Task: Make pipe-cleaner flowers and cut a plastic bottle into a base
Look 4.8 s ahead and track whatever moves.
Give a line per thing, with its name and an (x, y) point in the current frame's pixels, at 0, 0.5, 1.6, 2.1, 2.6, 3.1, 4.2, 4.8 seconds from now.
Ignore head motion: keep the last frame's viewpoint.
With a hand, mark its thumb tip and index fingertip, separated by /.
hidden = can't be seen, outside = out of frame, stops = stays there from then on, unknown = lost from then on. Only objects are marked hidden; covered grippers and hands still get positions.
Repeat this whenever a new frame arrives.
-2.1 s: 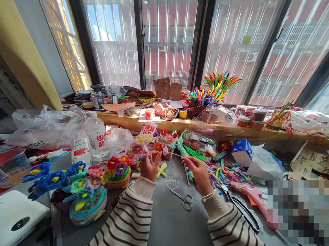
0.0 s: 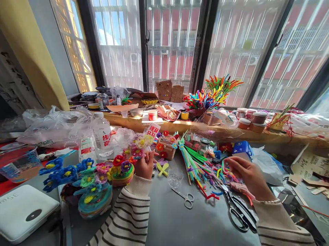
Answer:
pastel pipe-cleaner flower bunch: (141, 144) (145, 144) (151, 143) (152, 143) (160, 140) (166, 132) (166, 128) (169, 127)
left hand: (154, 152)/(151, 161) (155, 152)/(153, 160) (163, 155)/(157, 163) (160, 154)/(158, 161) (157, 153)/(158, 157) (158, 154)/(155, 154) (159, 158)/(159, 157) (162, 159)/(162, 160)
right hand: (235, 162)/(231, 161) (218, 162)/(216, 161) (176, 130)/(177, 127) (171, 143)/(170, 137) (172, 135)/(168, 131) (171, 132)/(173, 126) (168, 131)/(167, 124) (172, 127)/(172, 121)

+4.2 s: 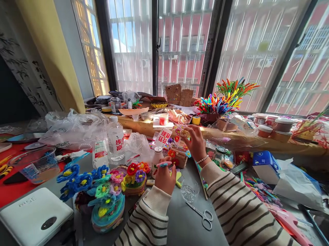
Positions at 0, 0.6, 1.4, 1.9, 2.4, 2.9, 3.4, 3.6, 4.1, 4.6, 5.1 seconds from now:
pastel pipe-cleaner flower bunch: (180, 133) (184, 132) (181, 138) (183, 138) (183, 140) (183, 133) (176, 135) (181, 134) (183, 129) (185, 132) (187, 131)
thin stem with blue pipe-cleaner end: (165, 164) (168, 164) (171, 149) (170, 151) (172, 153) (174, 157) (174, 157) stops
left hand: (173, 165)/(172, 164) (176, 167)/(176, 167) (177, 148)/(178, 149) (177, 149)/(178, 149) (177, 150)/(177, 149) (177, 158)/(178, 158) (179, 157)/(177, 160) (179, 158)/(177, 161) stops
right hand: (183, 136)/(182, 129) (187, 132)/(187, 126) (183, 143)/(184, 131) (184, 141)/(181, 138) (180, 143)/(180, 143) (180, 138)/(182, 141) (174, 140)/(177, 143) (176, 139)/(178, 142) (178, 133)/(180, 136) (181, 136)/(183, 142) (184, 135)/(185, 140)

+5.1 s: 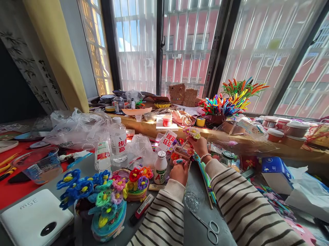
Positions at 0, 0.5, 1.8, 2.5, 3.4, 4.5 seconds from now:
pastel pipe-cleaner flower bunch: (192, 134) (190, 136) (170, 140) stops
thin stem with blue pipe-cleaner end: (180, 161) (180, 161) (187, 167) (182, 175) (225, 201) (216, 204)
short bent red pipe cleaner: hidden hidden (233, 216) (234, 221) (237, 236) (234, 238)
left hand: (186, 163)/(184, 164) (186, 163)/(184, 163) (196, 177)/(192, 175) (187, 178)/(178, 177) (234, 213)/(234, 199) (228, 219)/(221, 196)
right hand: (188, 137)/(190, 143) (185, 141)/(188, 145) (231, 194)/(228, 190) (235, 229)/(230, 224) (242, 222)/(238, 230) (242, 182)/(237, 183)

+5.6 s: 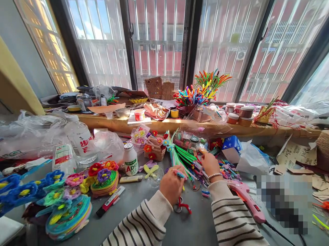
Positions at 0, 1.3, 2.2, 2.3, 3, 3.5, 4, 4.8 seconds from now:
thin stem with blue pipe-cleaner end: (179, 174) (169, 153) (173, 156) (173, 158) hidden hidden hidden hidden
long red pipe cleaner: (200, 154) (207, 147) (207, 147) (207, 147) (205, 147) (206, 147) (206, 150) (214, 162)
left hand: (184, 178)/(186, 170) (171, 162)/(170, 162) (176, 164)/(175, 166) (178, 166)/(177, 168) (142, 141)/(147, 136) (147, 138)/(148, 135) (152, 137)/(153, 133) (149, 138)/(152, 130)
right hand: (202, 159)/(202, 160) (213, 139)/(209, 138) (205, 141)/(204, 143) (205, 141)/(203, 143) (203, 143)/(202, 144) (205, 143)/(203, 144) (204, 145)/(203, 147) (196, 174)/(194, 172)

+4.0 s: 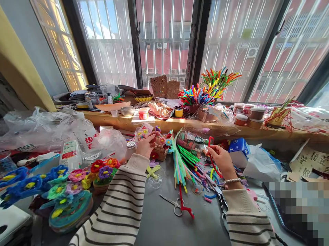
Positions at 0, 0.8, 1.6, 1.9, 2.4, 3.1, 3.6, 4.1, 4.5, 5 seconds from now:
long red pipe cleaner: (210, 152) (218, 164) (220, 167) (220, 166) (217, 166) (200, 145) (211, 138) (214, 138) (199, 136) (192, 140)
left hand: (155, 135)/(156, 132) (152, 137)/(155, 129) (155, 134)/(155, 138) (157, 136)/(153, 140) (157, 136)/(153, 137) unknown
right hand: (209, 147)/(208, 148) (199, 176)/(197, 174) (199, 173)/(198, 173) (199, 171)/(198, 173) (200, 173)/(198, 174) (208, 144)/(207, 147) (257, 138)/(256, 140) (276, 139)/(274, 139) (230, 138)/(229, 140) (217, 149)/(217, 150)

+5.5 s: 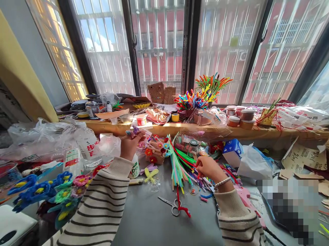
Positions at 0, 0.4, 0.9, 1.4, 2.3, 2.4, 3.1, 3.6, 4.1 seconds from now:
long red pipe cleaner: (206, 160) (212, 167) (212, 167) (212, 167) (197, 161) (196, 163) (194, 162) (189, 165) (189, 166)
left hand: (144, 132)/(144, 135) (154, 139)/(151, 143) (156, 144)/(153, 145) (155, 146)/(152, 148) (190, 173)/(189, 173) (189, 176)/(187, 175) (190, 169)/(189, 165) (187, 166)/(186, 162) unknown
right hand: (199, 169)/(196, 168) (187, 173)/(188, 176) (194, 169)/(194, 165) (196, 168)/(194, 168) (197, 162)/(195, 163) (199, 163)/(196, 164) (198, 163)/(198, 164) (192, 167)/(192, 166) (190, 165)/(189, 167)

